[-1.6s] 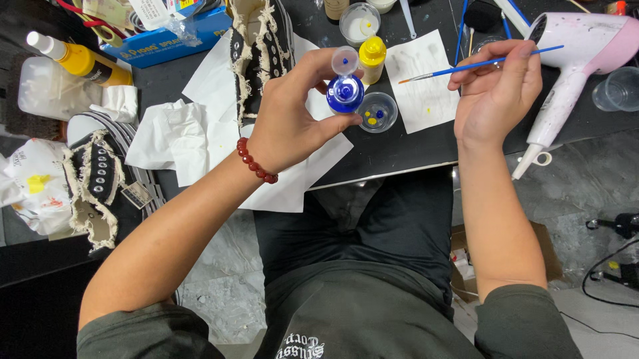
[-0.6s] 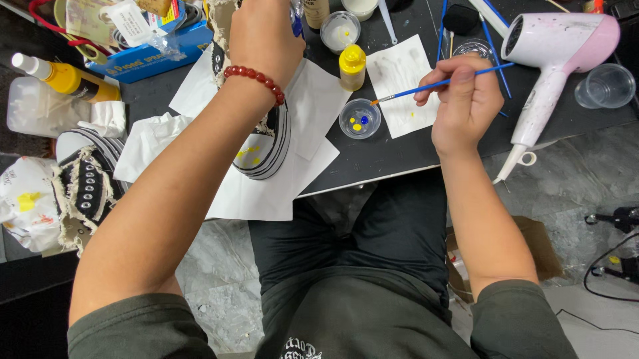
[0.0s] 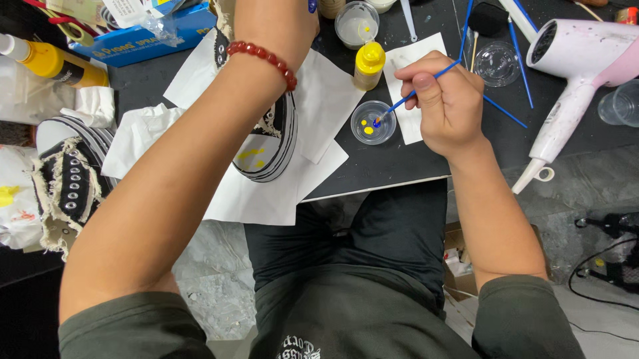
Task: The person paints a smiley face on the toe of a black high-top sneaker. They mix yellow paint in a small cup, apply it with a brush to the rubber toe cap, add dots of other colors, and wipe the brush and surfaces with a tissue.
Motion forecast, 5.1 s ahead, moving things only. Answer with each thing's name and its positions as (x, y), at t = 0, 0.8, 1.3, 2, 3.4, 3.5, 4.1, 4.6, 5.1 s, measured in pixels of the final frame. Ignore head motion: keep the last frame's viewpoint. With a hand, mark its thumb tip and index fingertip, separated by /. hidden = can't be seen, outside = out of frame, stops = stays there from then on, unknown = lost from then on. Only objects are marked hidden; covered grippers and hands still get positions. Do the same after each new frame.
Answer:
blue paint bottle: (313, 7) (287, 21) stops
blue-handled paintbrush: (419, 89) (413, 95) (419, 96) (454, 150) (335, 182) (335, 181) (307, 203) (350, 219) (282, 207)
crumpled white tissue: (138, 135) (138, 135) (138, 135) (138, 135) (138, 135) (135, 133) (252, 234) (292, 206) (283, 204)
left hand: (310, 14)/(301, 11) (229, 210)/(224, 208) (229, 216)/(225, 213) (259, 242)/(253, 240) (156, 153)/(110, 136) (153, 149)/(125, 133) (248, 245)/(264, 212) (259, 202)/(286, 182) (262, 203)/(285, 194)
right hand: (417, 71)/(402, 76) (415, 75)/(407, 80) (418, 75)/(414, 82) (488, 154)/(464, 140) (344, 207)/(344, 198) (344, 207)/(344, 198) (314, 230)/(314, 222) (333, 248)/(338, 240) (292, 232)/(299, 231)

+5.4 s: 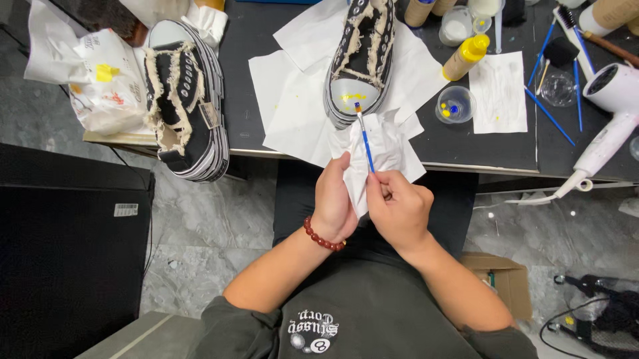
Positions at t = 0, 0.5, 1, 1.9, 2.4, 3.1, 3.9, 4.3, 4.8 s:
blue-handled paintbrush: (368, 154) (374, 148) (375, 152) (369, 146) (359, 165) (361, 131) (355, 166) (349, 131) (341, 141)
crumpled white tissue: (375, 155) (371, 154) (344, 159) (269, 106) stops
left hand: (344, 151)/(361, 150) (343, 152)/(359, 152) (313, 155)/(322, 137) (302, 111)/(289, 97) (361, 135)/(357, 137) (368, 137)/(364, 139) (353, 142)/(347, 134) (354, 122)/(348, 119) (353, 118)/(349, 118)
right hand: (370, 171)/(376, 174) (375, 171)/(380, 172) (377, 177)/(377, 178) (370, 169)/(372, 168) (355, 173)/(361, 179) (354, 175)/(359, 184) (355, 178)/(356, 184) (340, 160)/(333, 172) (336, 154)/(325, 170)

